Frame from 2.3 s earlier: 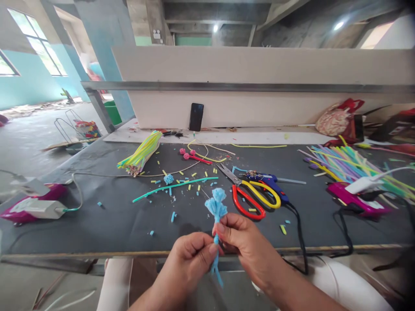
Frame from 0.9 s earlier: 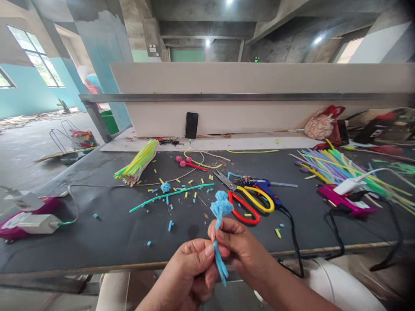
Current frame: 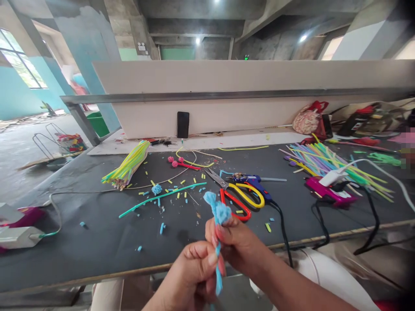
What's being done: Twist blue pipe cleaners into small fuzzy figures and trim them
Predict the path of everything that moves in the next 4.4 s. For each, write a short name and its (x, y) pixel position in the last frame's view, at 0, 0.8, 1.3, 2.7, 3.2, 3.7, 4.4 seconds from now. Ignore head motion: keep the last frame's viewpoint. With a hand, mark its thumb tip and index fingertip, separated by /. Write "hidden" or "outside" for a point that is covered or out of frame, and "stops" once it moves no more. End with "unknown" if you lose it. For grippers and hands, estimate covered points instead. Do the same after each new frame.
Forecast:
blue pipe cleaner flower: (219, 237) (212, 233) (214, 227) (212, 243) (205, 227) (206, 231) (200, 232)
left hand: (215, 251)/(214, 272) (212, 250)/(210, 269) (206, 248)/(206, 265) (207, 269)/(204, 278) (192, 254)/(190, 272) (201, 257)/(198, 270) (200, 255)/(195, 266)
right hand: (216, 227)/(215, 244) (213, 217)/(213, 233) (200, 236)/(206, 243) (207, 253)/(209, 261) (191, 243)/(198, 245) (196, 243)/(202, 251) (193, 240)/(202, 244)

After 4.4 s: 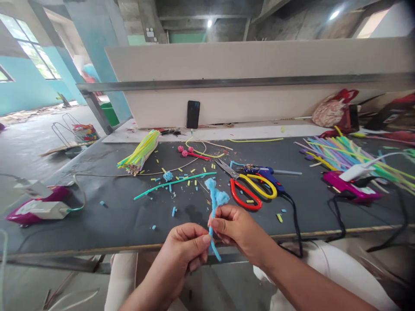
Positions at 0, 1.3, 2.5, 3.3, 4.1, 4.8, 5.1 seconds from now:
blue pipe cleaner flower: (213, 216) (214, 216) (212, 222) (205, 221) (215, 225) (219, 234) (209, 215)
left hand: (213, 236)/(207, 246) (209, 237)/(206, 251) (208, 241)/(205, 254) (205, 241)/(200, 252) (211, 254)/(205, 264) (217, 267)/(210, 278) (203, 242)/(201, 253)
right hand: (208, 222)/(215, 227) (199, 228)/(210, 230) (202, 228)/(217, 234) (202, 228)/(210, 232) (211, 235)/(212, 243) (219, 220)/(218, 236) (197, 235)/(209, 236)

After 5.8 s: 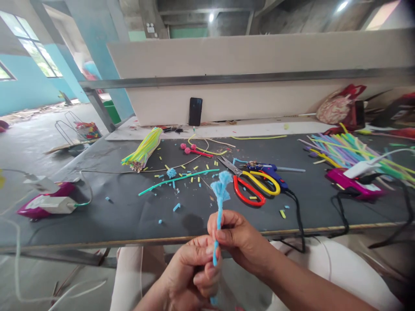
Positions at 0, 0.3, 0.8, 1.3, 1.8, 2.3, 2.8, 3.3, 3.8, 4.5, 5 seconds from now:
blue pipe cleaner flower: (219, 221) (215, 220) (227, 234) (218, 212) (217, 232) (217, 215) (222, 217) (220, 217) (228, 232) (223, 218) (216, 218)
left hand: (214, 250)/(211, 258) (214, 247)/(208, 256) (227, 276)/(224, 283) (222, 237)/(218, 239) (218, 240)/(220, 251) (217, 237)/(212, 249) (217, 243)/(216, 256) (217, 246)/(212, 257) (219, 256)/(226, 267) (216, 242)/(216, 254) (215, 247)/(211, 259)
right hand: (216, 237)/(218, 238) (212, 218)/(215, 224) (225, 216)/(224, 232) (213, 212)/(220, 225) (214, 215)/(220, 228) (213, 215)/(214, 222) (213, 228)/(217, 234) (217, 210)/(219, 219) (231, 213)/(230, 230) (219, 206)/(219, 216) (219, 212)/(209, 215)

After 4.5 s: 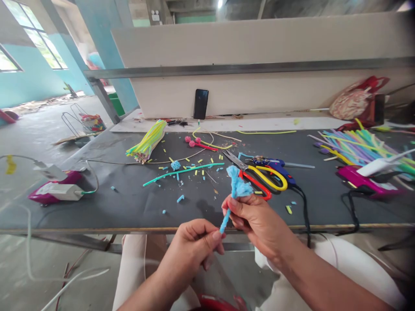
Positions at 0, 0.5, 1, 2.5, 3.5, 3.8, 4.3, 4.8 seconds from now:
blue pipe cleaner flower: (229, 211) (222, 210) (228, 205) (223, 230) (223, 220) (222, 226) (229, 199) (226, 209)
left hand: (222, 234)/(221, 246) (221, 239)/(216, 250) (217, 231)/(214, 243) (229, 251)/(233, 262) (216, 246)/(213, 257) (218, 249)/(217, 259) (215, 230)/(211, 226) (218, 240)/(214, 244)
right hand: (226, 199)/(225, 209) (226, 204)/(215, 207) (216, 217)/(223, 223) (217, 213)/(222, 221) (224, 202)/(225, 212) (225, 203)/(223, 211) (215, 210)/(220, 217) (216, 223)/(220, 231)

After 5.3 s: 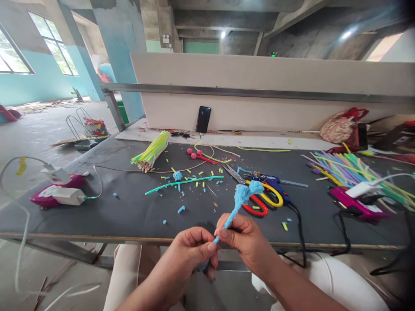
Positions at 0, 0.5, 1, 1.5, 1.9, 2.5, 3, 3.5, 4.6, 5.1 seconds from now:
blue pipe cleaner flower: (229, 221) (228, 271) (224, 273) (224, 261) (234, 261) (229, 254) (227, 245) (236, 249) (238, 271) (235, 253)
left hand: (216, 240)/(213, 251) (196, 264)/(197, 283) (195, 252)/(203, 258) (193, 229)/(192, 225) (189, 240)/(196, 248) (218, 245)/(213, 248) (237, 257)/(216, 259) (221, 242)/(219, 238) (220, 236)/(209, 247) (212, 224)/(204, 232)
right hand: (217, 230)/(220, 239) (239, 282)/(232, 285) (210, 255)/(203, 277) (216, 247)/(214, 260) (222, 236)/(220, 252) (225, 222)/(223, 227) (226, 221)/(223, 227) (226, 227)/(225, 233) (210, 241)/(221, 258) (227, 235)/(229, 247)

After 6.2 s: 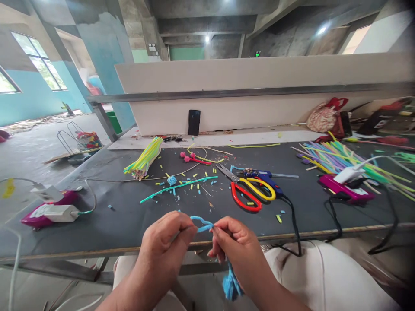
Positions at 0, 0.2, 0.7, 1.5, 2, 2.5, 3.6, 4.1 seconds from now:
blue pipe cleaner flower: (226, 255) (224, 256) (225, 269) (225, 262) (245, 259) (216, 208) (231, 230) (232, 240)
left hand: (189, 225)/(191, 235) (194, 227)/(205, 215) (200, 240)/(203, 253) (201, 236)/(211, 238) (192, 259)/(188, 270) (199, 236)/(190, 252) (226, 255)/(226, 267) (203, 243)/(207, 252)
right hand: (212, 229)/(215, 240) (209, 226)/(212, 241) (210, 240)/(210, 252) (211, 244)/(211, 261) (203, 262)/(203, 278) unknown

